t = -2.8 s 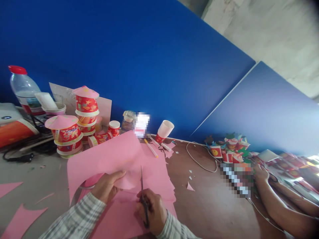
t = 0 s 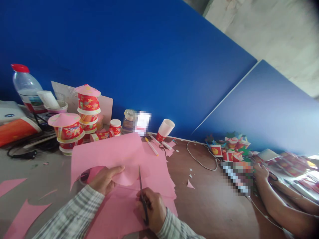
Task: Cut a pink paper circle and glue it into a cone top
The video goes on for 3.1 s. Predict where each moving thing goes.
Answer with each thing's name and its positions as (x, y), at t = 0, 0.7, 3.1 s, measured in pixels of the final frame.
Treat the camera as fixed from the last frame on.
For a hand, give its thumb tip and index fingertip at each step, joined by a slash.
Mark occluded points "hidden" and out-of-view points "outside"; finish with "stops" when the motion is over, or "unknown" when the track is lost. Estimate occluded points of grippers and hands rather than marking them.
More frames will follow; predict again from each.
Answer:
left hand: (123, 167)/(124, 162) (124, 167)/(125, 164) (125, 171)/(124, 173)

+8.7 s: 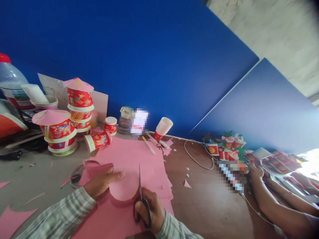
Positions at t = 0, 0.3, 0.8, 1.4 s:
left hand: (124, 174)/(123, 173) (123, 174)/(119, 173) (123, 175)/(117, 174) (123, 176)/(119, 172)

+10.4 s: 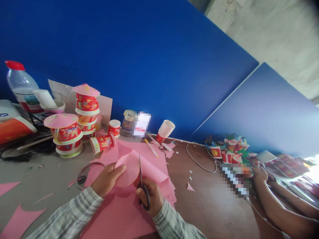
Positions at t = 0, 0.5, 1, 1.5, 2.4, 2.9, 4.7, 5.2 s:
pink paper sheet: (135, 167) (135, 167) (135, 165) (136, 163) (134, 163) hidden (130, 159) (130, 159)
black-handled scissors: (142, 184) (142, 184) (142, 184) (141, 186) (140, 184) (136, 184) (137, 176) (137, 176)
right hand: (135, 190)/(135, 187) (136, 190)/(135, 188) (137, 190)/(135, 188) (135, 191)/(133, 190) (137, 190)/(131, 185) (132, 189)/(126, 183) (133, 182)/(128, 180) (134, 181)/(128, 180)

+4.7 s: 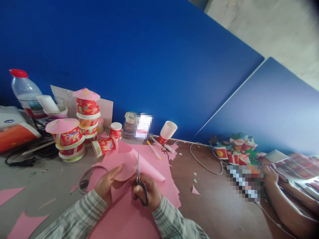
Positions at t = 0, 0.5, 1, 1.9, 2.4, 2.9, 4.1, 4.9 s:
left hand: (123, 167)/(131, 167) (123, 169)/(128, 166) (125, 164)/(126, 159) (125, 166)/(125, 165) (125, 166)/(126, 166) (124, 166)/(125, 166) (126, 168)/(128, 161) (126, 167)/(126, 165)
right hand: (135, 187)/(130, 185) (135, 186)/(130, 184) (132, 190)/(129, 186) (133, 189)/(132, 189) (133, 189)/(134, 190) (133, 190)/(135, 191) (136, 191)/(131, 191) (133, 188)/(134, 188)

